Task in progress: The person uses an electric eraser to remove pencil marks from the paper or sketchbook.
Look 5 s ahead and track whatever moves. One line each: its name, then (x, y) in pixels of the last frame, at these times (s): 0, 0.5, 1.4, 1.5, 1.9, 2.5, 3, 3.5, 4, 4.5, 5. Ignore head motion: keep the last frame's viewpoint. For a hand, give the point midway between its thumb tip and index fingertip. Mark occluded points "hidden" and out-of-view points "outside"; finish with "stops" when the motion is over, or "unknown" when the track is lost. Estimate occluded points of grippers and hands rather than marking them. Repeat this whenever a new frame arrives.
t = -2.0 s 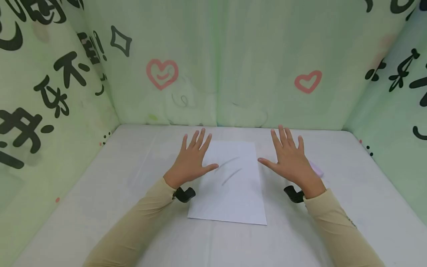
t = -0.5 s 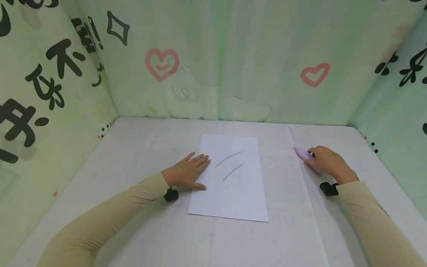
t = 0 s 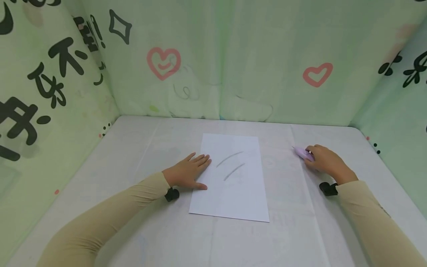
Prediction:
purple electric eraser: (304, 154) (301, 151) (275, 160) (273, 161) (266, 163) (258, 162) (251, 159) (254, 156) stops
right hand: (310, 156) (305, 153) (283, 159) (281, 161) (278, 166) (271, 165) (264, 162) (265, 158) (264, 155) stops

